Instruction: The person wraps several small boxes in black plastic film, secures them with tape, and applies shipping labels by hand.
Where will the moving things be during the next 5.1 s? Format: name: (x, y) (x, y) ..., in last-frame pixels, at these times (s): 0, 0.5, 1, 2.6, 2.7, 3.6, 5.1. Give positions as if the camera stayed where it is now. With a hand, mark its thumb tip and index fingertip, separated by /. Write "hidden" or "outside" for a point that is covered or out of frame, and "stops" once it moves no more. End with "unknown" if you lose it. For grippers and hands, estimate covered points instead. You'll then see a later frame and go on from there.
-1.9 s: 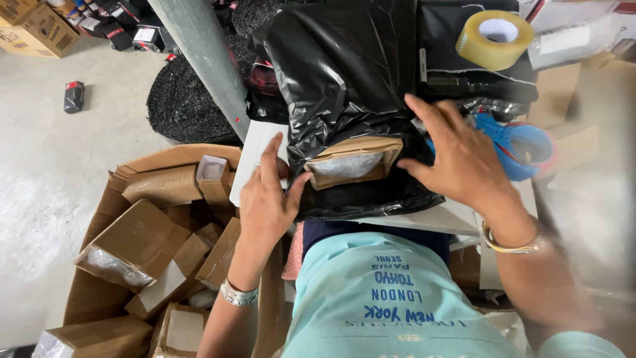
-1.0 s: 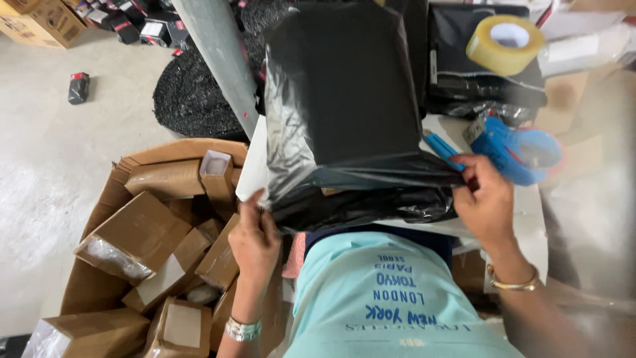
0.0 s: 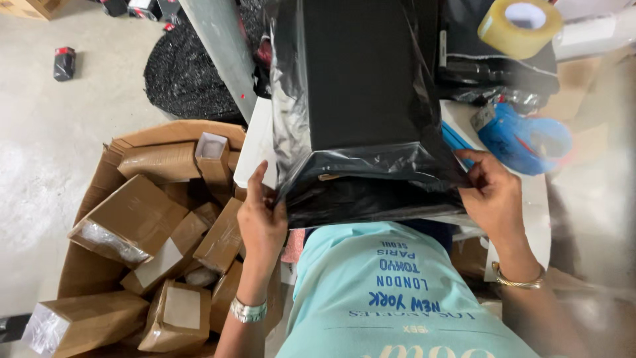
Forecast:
box in black plastic mailer bag: (360, 104) (350, 115) (349, 129) (348, 122) (354, 120) (353, 95) (354, 91)
left hand: (280, 198)/(262, 160) (271, 215)/(263, 180) (261, 221)/(253, 198) (253, 231)/(267, 214) (256, 232)/(270, 205) (244, 214)/(260, 193) (239, 201)/(251, 182)
right hand: (460, 183)/(460, 152) (425, 175)/(442, 128) (480, 195)/(481, 182) unknown

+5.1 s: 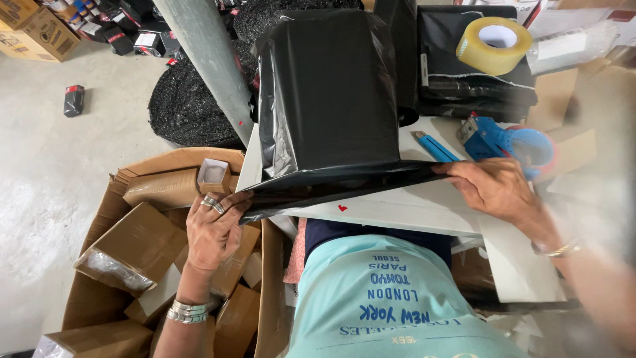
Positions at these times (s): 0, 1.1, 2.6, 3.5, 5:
box in black plastic mailer bag: (330, 109) (325, 96) (357, 101) (357, 101) (336, 93)
blue tape dispenser with red tape: (509, 146) (509, 146) (514, 151) (459, 213) (414, 183)
left hand: (237, 216)/(248, 198) (290, 125)/(271, 108) (317, 70)/(315, 35) (407, 184)/(413, 183) (353, 201)/(307, 123)
right hand: (450, 180)/(445, 168) (394, 125)/(396, 103) (518, 184)/(531, 129) (481, 253)/(501, 201) (446, 190)/(434, 170)

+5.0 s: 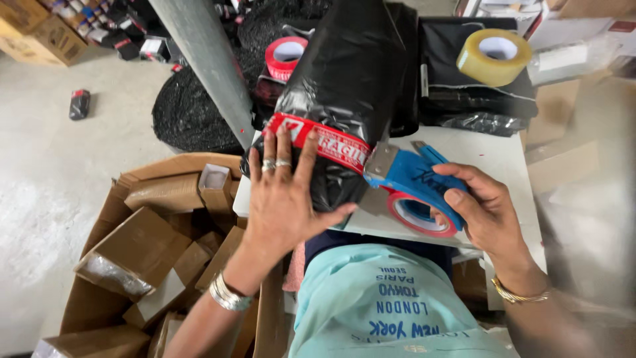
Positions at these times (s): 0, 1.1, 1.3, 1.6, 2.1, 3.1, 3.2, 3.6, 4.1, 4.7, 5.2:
box in black plastic mailer bag: (338, 99) (323, 109) (336, 104) (303, 79) (311, 92) (301, 100) (301, 100) (291, 105) (313, 119) (383, 152) (394, 156)
blue tape dispenser with red tape: (417, 189) (392, 176) (390, 163) (334, 149) (441, 200) (489, 142) (497, 136) (505, 154) stops
white shipping label: (497, 290) (497, 290) (497, 290) (497, 290) (497, 290) (497, 290) (497, 290) (497, 290) (497, 290) (497, 290) (547, 235)
left hand: (355, 207)/(309, 129) (228, 166)/(256, 154) (233, 169)/(249, 157) (332, 195)/(264, 122) (329, 180)/(345, 141) (350, 238)/(367, 223) (330, 224)/(335, 207) (290, 212)/(209, 183) (231, 187)/(227, 171) (307, 136)/(269, 90) (332, 141)/(328, 110)
right hand: (450, 195)/(437, 175) (406, 180)/(397, 165) (399, 153)/(388, 136) (314, 131)/(307, 123) (438, 186)/(425, 169) (488, 168)/(489, 124) (489, 163)/(497, 122) (377, 104)/(385, 69) (368, 98)/(391, 40) (558, 231)/(562, 229) (559, 225)/(543, 214)

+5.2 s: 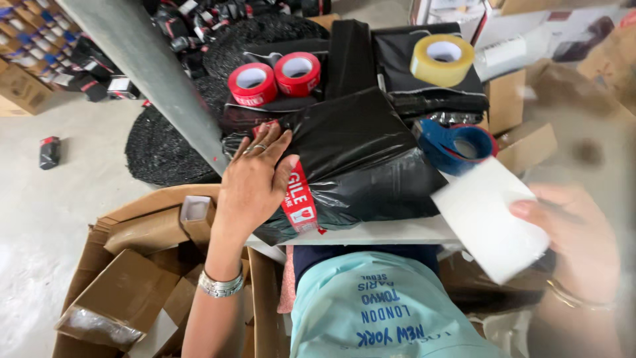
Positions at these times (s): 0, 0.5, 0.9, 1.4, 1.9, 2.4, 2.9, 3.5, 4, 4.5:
box in black plastic mailer bag: (343, 164) (299, 236) stops
white shipping label: (494, 219) (284, 151) (254, 132) (238, 132) (255, 124) (273, 117) (277, 115) (271, 138) (262, 131) (261, 117)
left hand: (293, 157)/(286, 129) (310, 165)/(287, 123) (278, 155)/(264, 124) (253, 150)/(234, 113) (263, 168)/(228, 123) (284, 152)/(284, 143) (284, 153)/(288, 141) (275, 154)/(286, 143) (273, 152)/(279, 141) (307, 160)/(304, 154)
right hand: (514, 208)/(501, 201) (291, 134)/(306, 133) (316, 121)/(313, 139) (330, 137)/(321, 133) (310, 144)/(319, 137) (305, 160)/(303, 157) (299, 159)/(300, 153) (337, 129)/(335, 132) (305, 132)/(305, 126) (293, 121)/(300, 121)

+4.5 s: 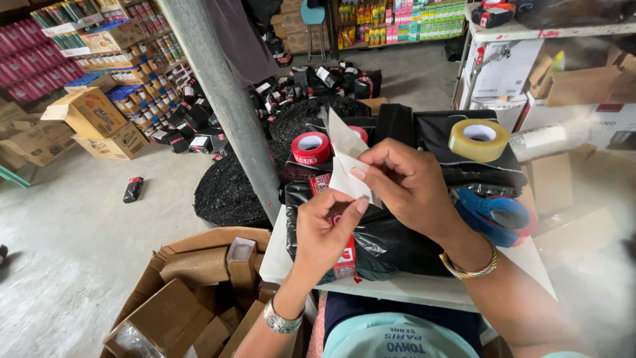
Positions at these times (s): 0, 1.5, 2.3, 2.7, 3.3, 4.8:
white shipping label: (351, 162) (353, 171) (335, 160) (385, 205) (411, 206) (394, 227)
left hand: (364, 203)/(362, 198) (352, 219)/(355, 190) (348, 202)/(356, 201) (389, 249)/(391, 239) (413, 306)/(388, 265) (367, 223)/(355, 210)
right hand: (359, 171)/(363, 172) (376, 177)/(387, 184) (371, 193)/(382, 203) (374, 183)/(381, 169) (401, 163)/(405, 161) (376, 214)/(382, 198)

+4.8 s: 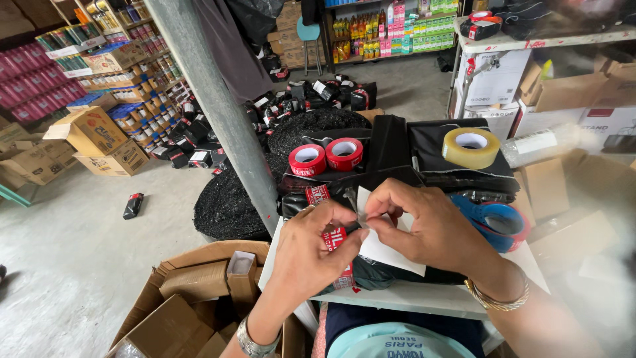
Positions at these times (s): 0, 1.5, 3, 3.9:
white shipping label: (390, 239) (373, 214) (379, 219) (372, 236)
left hand: (363, 236)/(351, 223) (350, 223)/(344, 218) (336, 217)/(332, 215) (360, 246)/(358, 229)
right hand: (372, 227)/(376, 211) (360, 229)/(374, 214) (395, 201)/(394, 189) (379, 241)/(377, 234)

